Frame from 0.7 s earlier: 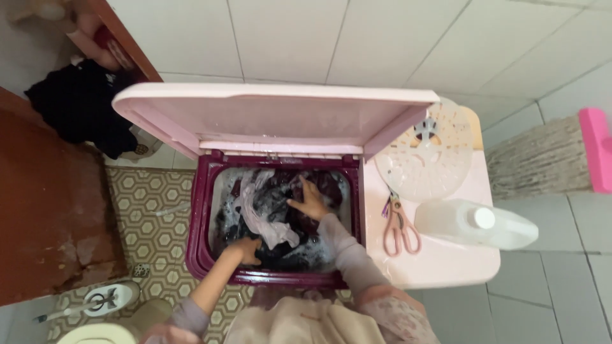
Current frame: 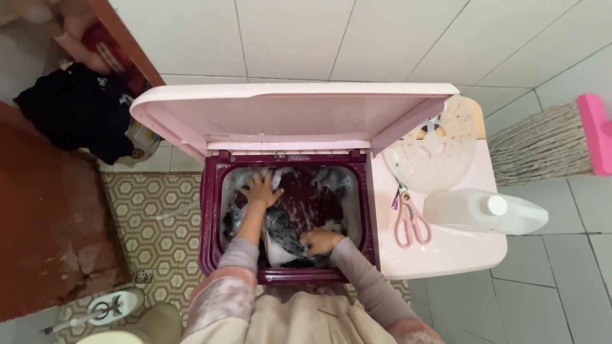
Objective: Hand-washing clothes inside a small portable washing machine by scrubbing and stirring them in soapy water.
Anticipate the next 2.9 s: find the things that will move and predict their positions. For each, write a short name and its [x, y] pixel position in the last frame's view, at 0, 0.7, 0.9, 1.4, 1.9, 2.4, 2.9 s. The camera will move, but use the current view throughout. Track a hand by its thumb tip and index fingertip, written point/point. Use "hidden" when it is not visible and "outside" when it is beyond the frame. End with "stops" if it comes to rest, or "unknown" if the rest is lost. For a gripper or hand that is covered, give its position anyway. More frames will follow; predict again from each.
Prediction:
pale lilac garment: [276, 248] [283, 210] [290, 224] [318, 167] [316, 211] [294, 214] [289, 219]
wet black and maroon laundry: [293, 216] [309, 231] [309, 243] [294, 233] [306, 231] [308, 232] [302, 239]
left hand: [283, 191]/[271, 175] [282, 238]/[281, 224] [292, 232]/[288, 223] [308, 165]/[296, 147] [282, 197]/[290, 189] [294, 231]/[290, 222] [284, 236]/[279, 226]
right hand: [304, 253]/[304, 249] [302, 231]/[289, 193] [288, 245]/[279, 190] [300, 213]/[316, 174] [321, 223]/[323, 204] [331, 223]/[338, 198] [313, 239]/[312, 231]

